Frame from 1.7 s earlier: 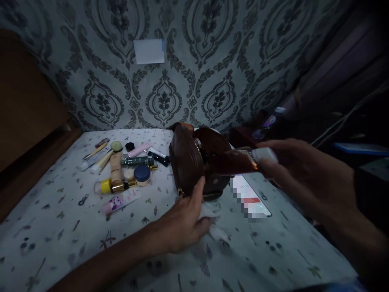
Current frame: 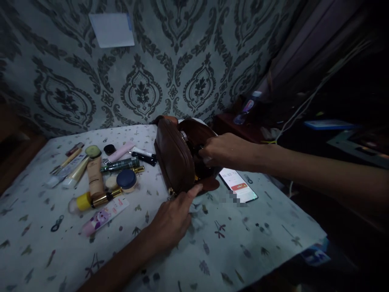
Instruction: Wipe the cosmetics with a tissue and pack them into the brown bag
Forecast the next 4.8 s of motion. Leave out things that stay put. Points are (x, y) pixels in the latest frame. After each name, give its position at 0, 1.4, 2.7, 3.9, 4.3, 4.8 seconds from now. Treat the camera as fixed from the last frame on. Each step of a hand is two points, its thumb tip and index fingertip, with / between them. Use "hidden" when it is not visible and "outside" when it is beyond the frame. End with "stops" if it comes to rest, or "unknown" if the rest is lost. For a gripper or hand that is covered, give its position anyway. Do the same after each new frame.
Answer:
amber bottle with white cap: (199, 155) (209, 158) (214, 161) stops
beige jar with blue lid: (127, 181) (127, 181) (126, 180) (137, 194) (136, 195) (134, 196)
crumpled white tissue: (194, 213) (197, 216) (123, 211) (131, 194) (125, 195) (125, 197)
left hand: (186, 213)/(200, 184) (186, 214)/(196, 183) (122, 213)/(128, 205) (145, 190)/(137, 179) (140, 193)/(127, 184) (139, 197)/(126, 185)
right hand: (210, 159)/(210, 160) (212, 157)/(209, 161) (124, 191)/(127, 172) (135, 204)/(136, 193) (134, 205)/(135, 190) (136, 210)/(133, 182)

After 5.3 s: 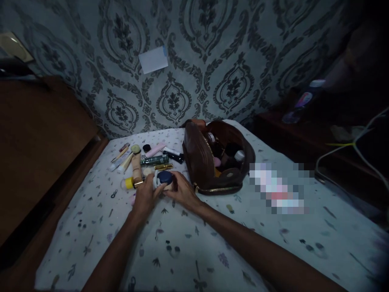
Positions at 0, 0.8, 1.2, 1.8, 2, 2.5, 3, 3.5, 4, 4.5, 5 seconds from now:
beige jar with blue lid: (163, 180) (169, 180) (169, 178) (209, 130) (219, 123) (204, 130) (203, 129) (205, 132) stops
crumpled white tissue: (156, 182) (157, 177) (159, 190) (157, 191) (163, 194) (168, 197) (171, 196) (169, 196) stops
left hand: (162, 183)/(157, 178) (160, 179)/(162, 171) (167, 181)/(169, 187) (155, 176)/(155, 188) (162, 179)/(160, 190) (173, 185)/(172, 194) (176, 188)/(173, 198) (176, 190)/(173, 199) (176, 191)/(172, 199) (177, 191)/(172, 199) (175, 192)/(167, 201)
right hand: (163, 191)/(167, 174) (161, 189)/(168, 172) (164, 184)/(172, 169) (199, 139)/(217, 120) (211, 129)/(222, 115) (204, 139)/(206, 131) (207, 134)/(206, 125) (233, 157)/(233, 163) (232, 158)/(233, 162) (235, 158)/(238, 165) unknown

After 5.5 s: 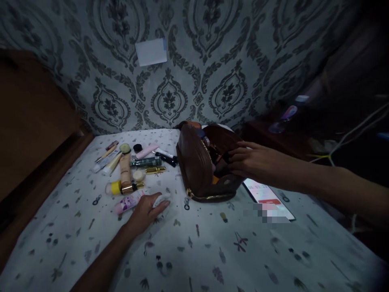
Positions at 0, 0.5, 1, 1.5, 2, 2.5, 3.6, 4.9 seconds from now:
crumpled white tissue: (161, 203) (161, 201) (160, 201) (162, 202) (163, 204) (162, 202) (116, 175) (124, 155)
left hand: (168, 200)/(158, 209) (168, 200)/(157, 210) (168, 199)/(158, 209) (168, 200)/(160, 210) (168, 200)/(161, 210) (166, 201)/(161, 207) (121, 167)/(124, 170) (136, 157)/(130, 146)
right hand: (230, 168)/(232, 174) (233, 171)/(222, 171) (237, 169)/(219, 168) (197, 235)/(209, 245) (190, 238)/(208, 243) (174, 220)/(193, 227) (152, 210)/(169, 216) (159, 204)/(157, 200)

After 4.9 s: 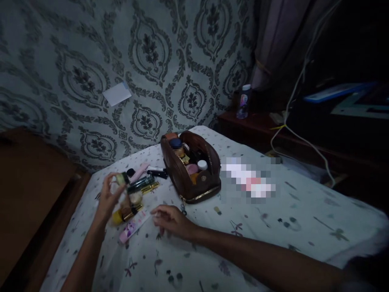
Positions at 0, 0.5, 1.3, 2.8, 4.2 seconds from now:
small green jar: (121, 179) (155, 220) (158, 226) (153, 231) (188, 161)
crumpled white tissue: (114, 186) (143, 235) hidden (141, 241) (152, 243)
left hand: (125, 184)/(119, 176) (153, 233)/(149, 221) (156, 228)/(155, 225) (138, 217)/(148, 222) (153, 215)/(157, 226)
right hand: (151, 220)/(152, 217) (150, 231)/(149, 211) (156, 243)/(146, 213) (147, 252)/(144, 225) (191, 167)/(183, 159)

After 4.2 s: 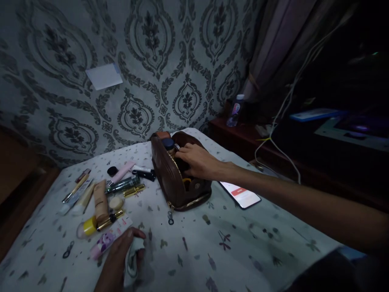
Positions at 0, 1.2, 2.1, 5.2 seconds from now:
small jar with black lid: (112, 171) (112, 171) (111, 167) (166, 237)
crumpled white tissue: (133, 260) (133, 260) hidden (148, 268)
left hand: (137, 225)/(141, 236) (133, 228)/(143, 239) (116, 170)/(114, 167) (159, 232)/(162, 240)

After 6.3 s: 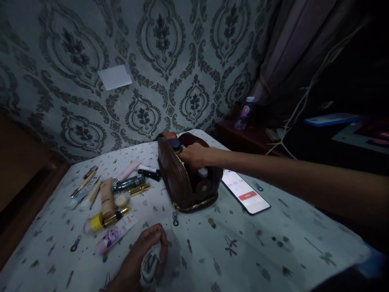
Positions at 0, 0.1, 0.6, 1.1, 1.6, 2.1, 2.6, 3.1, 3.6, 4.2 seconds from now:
crumpled white tissue: (150, 267) (150, 265) (151, 262) (151, 261) (149, 264) (150, 263) (150, 263) (144, 262) (89, 221) hidden
left hand: (163, 230)/(163, 244) (163, 230)/(163, 244) (164, 227)/(164, 242) (162, 228)/(164, 243) (162, 229)/(163, 242) (162, 230)/(164, 244) (162, 229)/(164, 243) (155, 227)/(158, 239) (123, 201)/(117, 198) (103, 215)/(99, 214)
right hand: (192, 170)/(182, 162) (189, 169)/(179, 161) (190, 168)/(186, 159) (184, 158)/(182, 149) (185, 167)/(179, 162) (194, 169)/(189, 164) (192, 152)/(189, 154) (192, 170)/(200, 176) unknown

